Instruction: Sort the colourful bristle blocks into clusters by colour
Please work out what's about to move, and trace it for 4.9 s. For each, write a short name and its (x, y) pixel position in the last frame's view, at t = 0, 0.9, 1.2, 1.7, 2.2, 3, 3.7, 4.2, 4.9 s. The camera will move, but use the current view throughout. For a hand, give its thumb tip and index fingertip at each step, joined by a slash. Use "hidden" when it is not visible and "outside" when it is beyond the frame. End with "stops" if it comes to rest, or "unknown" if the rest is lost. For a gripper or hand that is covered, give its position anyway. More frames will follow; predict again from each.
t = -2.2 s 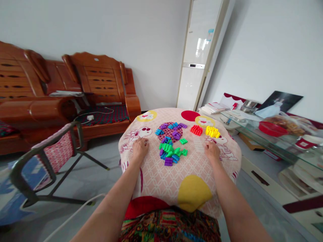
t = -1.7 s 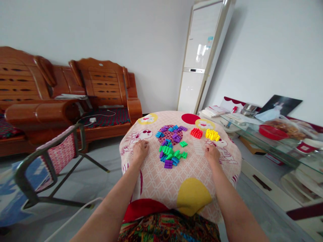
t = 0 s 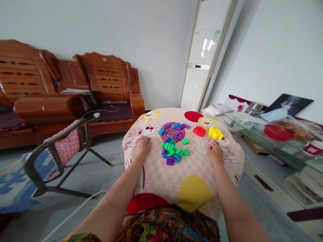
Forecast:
blue bristle block: (178, 125) (178, 125) (178, 125) (178, 125) (178, 125) (178, 125) (179, 124) (192, 130) (222, 141)
left hand: (149, 141)/(150, 140) (149, 141)/(150, 139) (149, 141)/(150, 140) (149, 141)/(150, 139) (149, 141)/(150, 139) (152, 137)/(154, 134) (182, 121)/(181, 119) (191, 130)/(191, 127) (171, 125)/(172, 123)
right hand: (211, 147)/(209, 147) (211, 147)/(209, 147) (211, 147)/(209, 147) (211, 147)/(209, 147) (211, 147)/(209, 147) (208, 147)/(208, 149) (208, 144)/(208, 147) (201, 139)/(199, 140) (222, 141)/(221, 143)

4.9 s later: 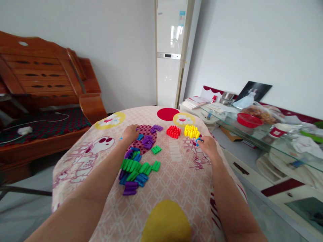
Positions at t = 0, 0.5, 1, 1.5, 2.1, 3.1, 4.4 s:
blue bristle block: (140, 137) (139, 137) (158, 130) (190, 143) (194, 142) (196, 145) hidden
blue bristle block: (124, 142) (124, 142) (124, 142) (124, 142) (124, 142) (124, 142) (187, 141)
left hand: (137, 131)/(139, 127) (136, 136)/(142, 134) (156, 128)/(159, 125) (192, 146)/(194, 144) (194, 145)/(196, 140) (191, 142)/(191, 136) (187, 146)/(185, 138)

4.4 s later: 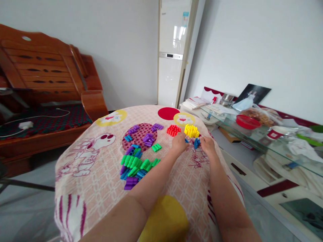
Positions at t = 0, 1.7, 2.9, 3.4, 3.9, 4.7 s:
blue bristle block: (187, 141) (194, 142) hidden hidden hidden hidden
green bristle block: hidden hidden hidden (141, 157) (172, 150) (185, 153)
left hand: (187, 145)/(185, 138) (190, 145)/(192, 137) (131, 158)/(134, 159) (138, 161)/(146, 155) (168, 148)/(172, 146) (184, 152)/(186, 148)

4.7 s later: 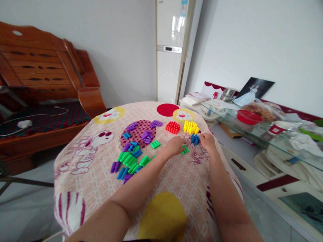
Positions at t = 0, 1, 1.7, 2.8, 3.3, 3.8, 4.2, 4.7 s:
green bristle block: (185, 149) (149, 138) stops
blue bristle block: hidden hidden (141, 136) (194, 138) hidden hidden hidden hidden
blue bristle block: (127, 136) (127, 136) (127, 136) (127, 136) (127, 136) (128, 136) (155, 128) (186, 141)
left hand: (183, 148)/(186, 144) (137, 139)/(137, 131) (136, 138)/(140, 136) (192, 140)/(193, 140) (182, 134)/(183, 132) (128, 134)/(126, 134) (152, 126)/(156, 126) (186, 144)/(190, 140)

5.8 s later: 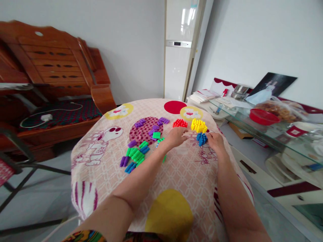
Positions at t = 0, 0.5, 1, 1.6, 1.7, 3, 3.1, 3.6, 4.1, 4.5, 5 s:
blue bristle block: (145, 150) (147, 147) (188, 140) (199, 139) (198, 139) hidden hidden hidden hidden hidden hidden
blue bristle block: (160, 147) (160, 147) (160, 147) (160, 147) (160, 147) (194, 135) (195, 136) (197, 139) hidden hidden hidden
blue bristle block: (148, 167) (148, 167) (148, 167) (148, 167) (148, 167) (148, 167) (148, 167) (148, 167) (149, 169) (154, 165) (188, 157)
left hand: (186, 136)/(187, 133) (145, 150)/(147, 146) (184, 139)/(187, 139) (194, 140)/(198, 138) (194, 140)/(197, 137) (193, 139)/(191, 137) (194, 141)/(193, 137) (193, 145)/(194, 136) (151, 166)/(151, 165) (155, 171)/(157, 165) (192, 164)/(186, 159)

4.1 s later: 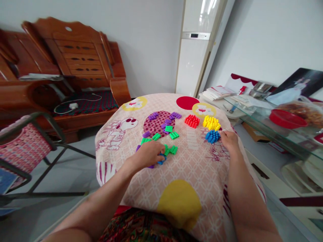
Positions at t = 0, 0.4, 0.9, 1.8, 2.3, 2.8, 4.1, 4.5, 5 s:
blue bristle block: (161, 159) (165, 156) (199, 152) (218, 138) (215, 141) hidden hidden hidden hidden
blue bristle block: (145, 155) (145, 155) (145, 155) (145, 155) (145, 155) (147, 154) (209, 137) hidden hidden
left hand: (163, 156)/(163, 155) (167, 161)/(168, 155) (202, 159)/(197, 153) (216, 141)/(218, 139) (190, 137)/(191, 137) (144, 156)/(147, 154) (205, 139)/(209, 137) (172, 121)/(174, 120) (155, 134)/(157, 133)
right hand: (220, 131)/(218, 136) (221, 131)/(218, 136) (222, 131)/(218, 136) (221, 131)/(219, 136) (220, 131)/(219, 137) (221, 132)/(219, 136) (223, 130)/(220, 136) (197, 131)/(197, 138) (190, 139)/(190, 142)

